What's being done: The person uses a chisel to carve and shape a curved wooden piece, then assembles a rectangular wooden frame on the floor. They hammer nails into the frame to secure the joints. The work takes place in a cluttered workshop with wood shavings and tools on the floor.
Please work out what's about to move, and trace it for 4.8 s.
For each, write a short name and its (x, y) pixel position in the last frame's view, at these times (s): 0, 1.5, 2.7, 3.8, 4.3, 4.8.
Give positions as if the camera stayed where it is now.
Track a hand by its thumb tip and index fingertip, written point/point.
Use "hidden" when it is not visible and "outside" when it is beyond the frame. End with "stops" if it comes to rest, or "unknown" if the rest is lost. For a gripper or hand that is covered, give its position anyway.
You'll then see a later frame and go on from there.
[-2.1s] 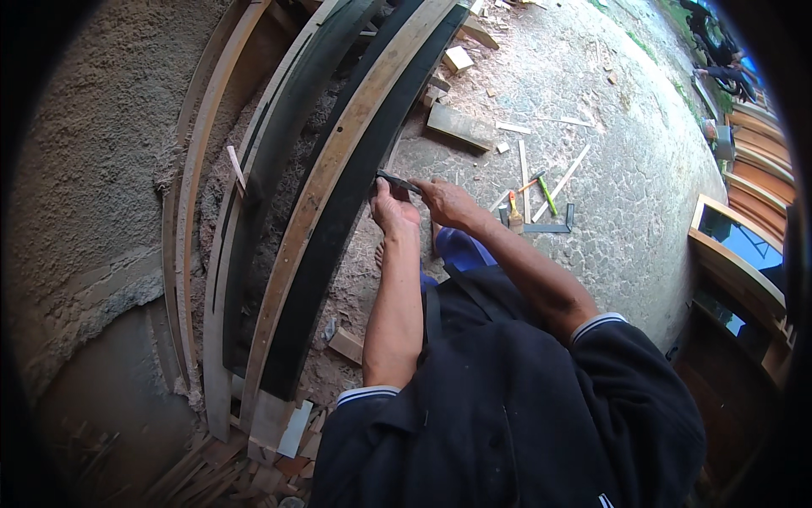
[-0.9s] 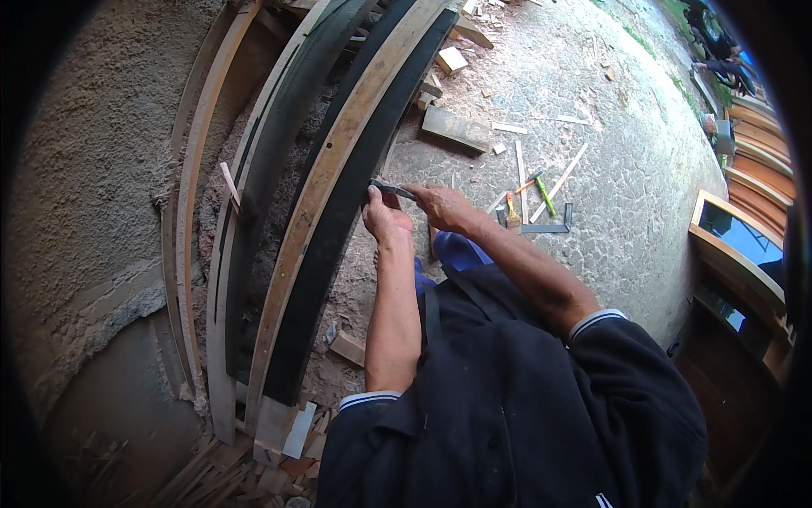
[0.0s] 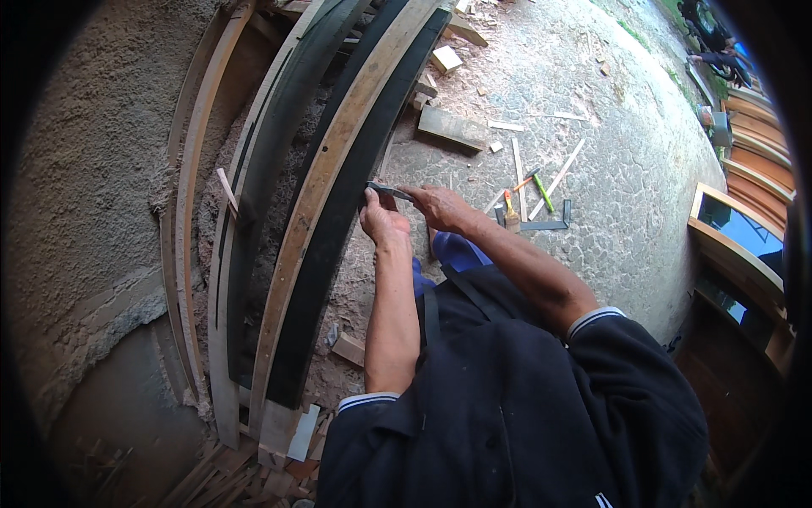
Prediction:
metal pliers: (395, 192) (400, 180) (409, 170) (421, 141) (422, 134) (421, 133)
left hand: (365, 187)/(368, 185) (370, 176)/(375, 170) (380, 164)/(383, 159) (388, 137)/(391, 132) (390, 131)/(391, 132) (385, 131)/(389, 130)
right hand: (414, 203)/(401, 186) (420, 193)/(408, 177) (425, 184)/(415, 167) (441, 149)/(429, 138) (443, 145)/(430, 130) (443, 142)/(432, 130)

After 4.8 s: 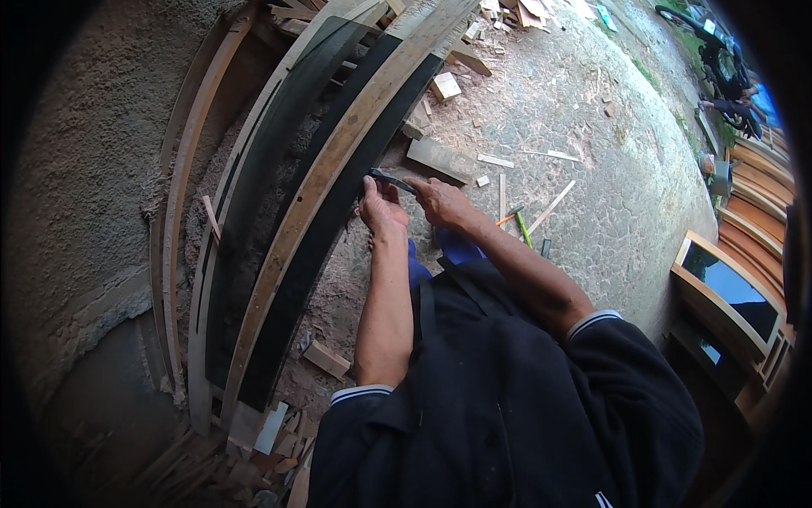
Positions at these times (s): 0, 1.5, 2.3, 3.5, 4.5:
metal pliers: (398, 183) (400, 182) (401, 185) (398, 185) (423, 151)
left hand: (364, 176)/(369, 174) (367, 174)/(372, 169) (366, 176)/(372, 170) (367, 178)/(372, 172) (388, 142)/(397, 136)
right hand: (418, 195)/(410, 180) (421, 194)/(411, 179) (417, 197)/(408, 180) (416, 199)/(405, 180) (437, 166)/(428, 150)

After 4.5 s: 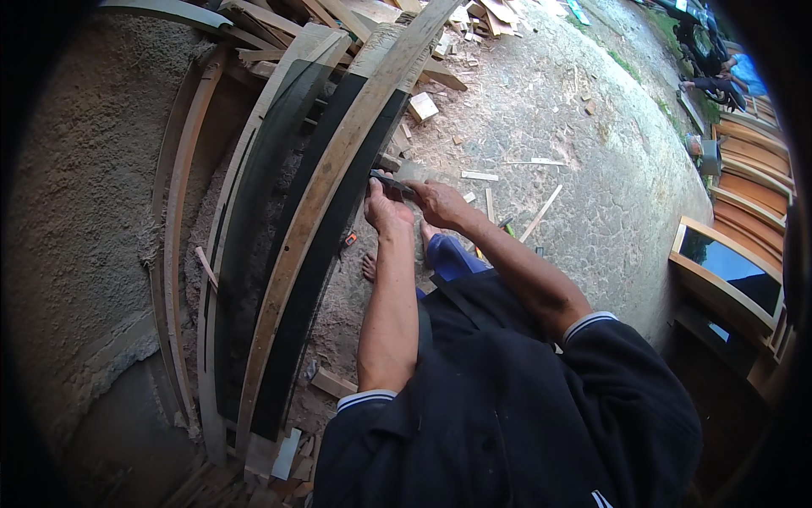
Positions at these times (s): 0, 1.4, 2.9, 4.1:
metal pliers: (400, 185) (406, 166) (414, 151) (412, 151)
left hand: (366, 180)/(374, 171) (372, 162)/(377, 160) (382, 147)/(384, 149) (348, 203)/(360, 196)
right hand: (415, 199)/(405, 183) (426, 183)/(411, 164) (434, 168)/(423, 150) (432, 169)/(419, 151)

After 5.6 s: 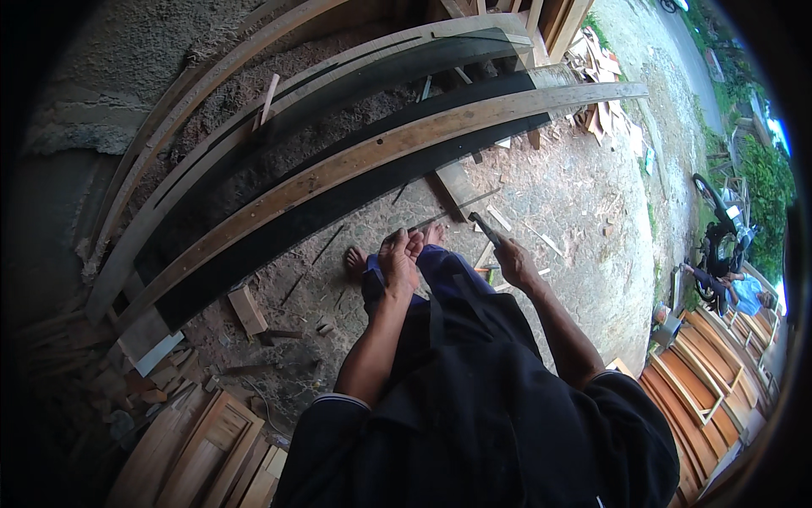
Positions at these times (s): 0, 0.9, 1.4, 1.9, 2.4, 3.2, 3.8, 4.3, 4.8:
metal pliers: (488, 231) (431, 272) (422, 273) (425, 257) (426, 238) (479, 246) (462, 245) (446, 234) (438, 225)
thin dark glass strip: (441, 215) (211, 147) (208, 163) hidden hidden hidden hidden hidden hidden
bunch of dark glass offcut strips: (400, 193) (400, 193) (400, 193) (400, 193) (400, 193) (414, 181) (346, 226) (328, 241) (322, 255)
left hand: (400, 229)/(404, 231) (173, 164)/(176, 166) (168, 183)/(165, 190) (302, 303)/(300, 293) (332, 274)/(331, 274) (408, 189)/(404, 180) (330, 232)/(329, 229) (320, 256)/(317, 253) (320, 261)/(320, 257)
right hand: (499, 252)/(493, 233) (440, 295)/(433, 276) (428, 295)/(425, 282) (427, 277)/(426, 265) (415, 247)/(418, 248) (470, 252)/(476, 238) (453, 252)/(460, 234) (438, 244)/(443, 225) (432, 236)/(434, 217)

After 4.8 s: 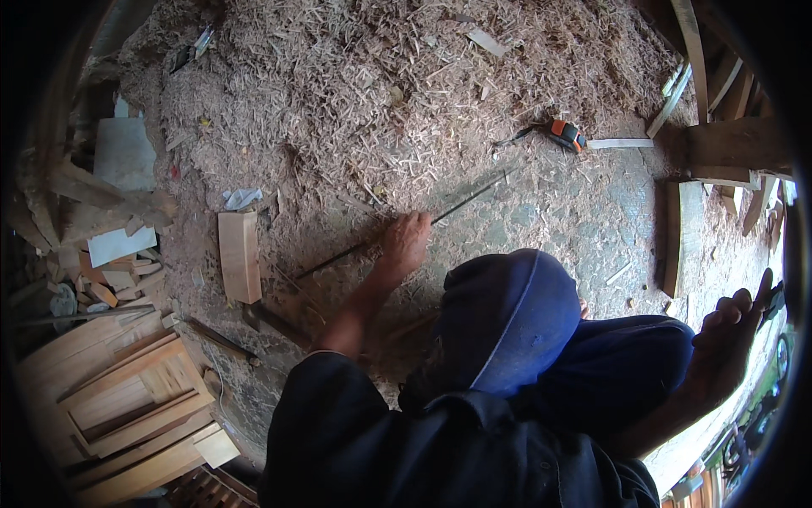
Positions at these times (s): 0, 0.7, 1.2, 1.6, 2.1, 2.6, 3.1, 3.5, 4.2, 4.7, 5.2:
metal pliers: (770, 302) (772, 300) (773, 305) (774, 310) (737, 295) (680, 334) (770, 338) (742, 386) (717, 455) (723, 434) hidden
bunch of dark glass offcut strips: (438, 218) (349, 248) (350, 246) (344, 231) (382, 212) (357, 386) hidden hidden hidden hidden hidden
left hand: (417, 232)/(421, 224) (326, 266)/(327, 253) (325, 267)/(321, 256) (321, 255)/(321, 244) (331, 236)/(334, 222) (255, 364)/(253, 333) unknown
right hand: (752, 320)/(757, 275) (754, 321)/(759, 270) (754, 326)/(759, 275) (754, 331)/(760, 280) (730, 308)/(722, 278) (683, 329)/(682, 320) (755, 377)/(744, 369) (724, 416)/(716, 413) (679, 492)/(678, 484) (703, 460)/(690, 444) unknown

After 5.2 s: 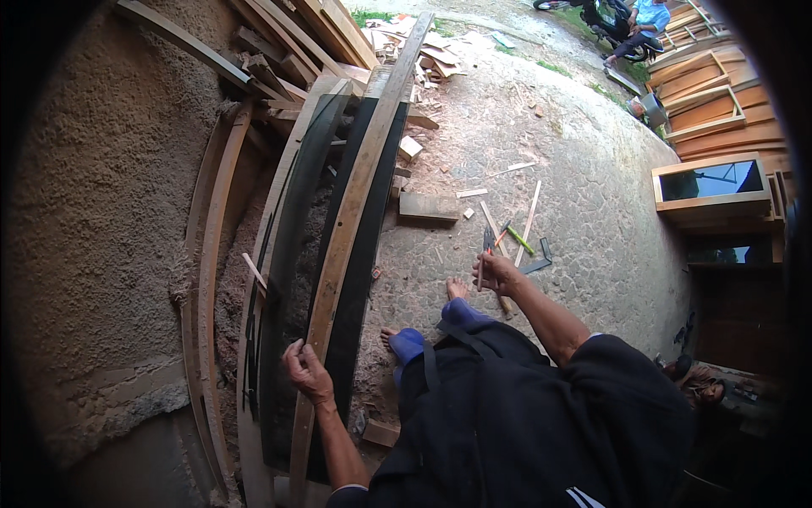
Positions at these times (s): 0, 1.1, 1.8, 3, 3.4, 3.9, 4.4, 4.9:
metal pliers: (486, 248) (435, 100) (403, 102) (393, 97) (434, 119) (432, 125) stops
left hand: (306, 346)/(301, 341) (381, 180)/(393, 180) (378, 193)/(389, 193) (393, 159)/(397, 161) (400, 134)/(407, 130) stops
right hand: (482, 254)/(478, 259) (427, 116)/(430, 113) (401, 118)/(404, 115) (401, 108)/(405, 112) (450, 118)/(444, 119) (448, 122)/(440, 123) (449, 122)/(437, 122) (448, 123)/(445, 123)

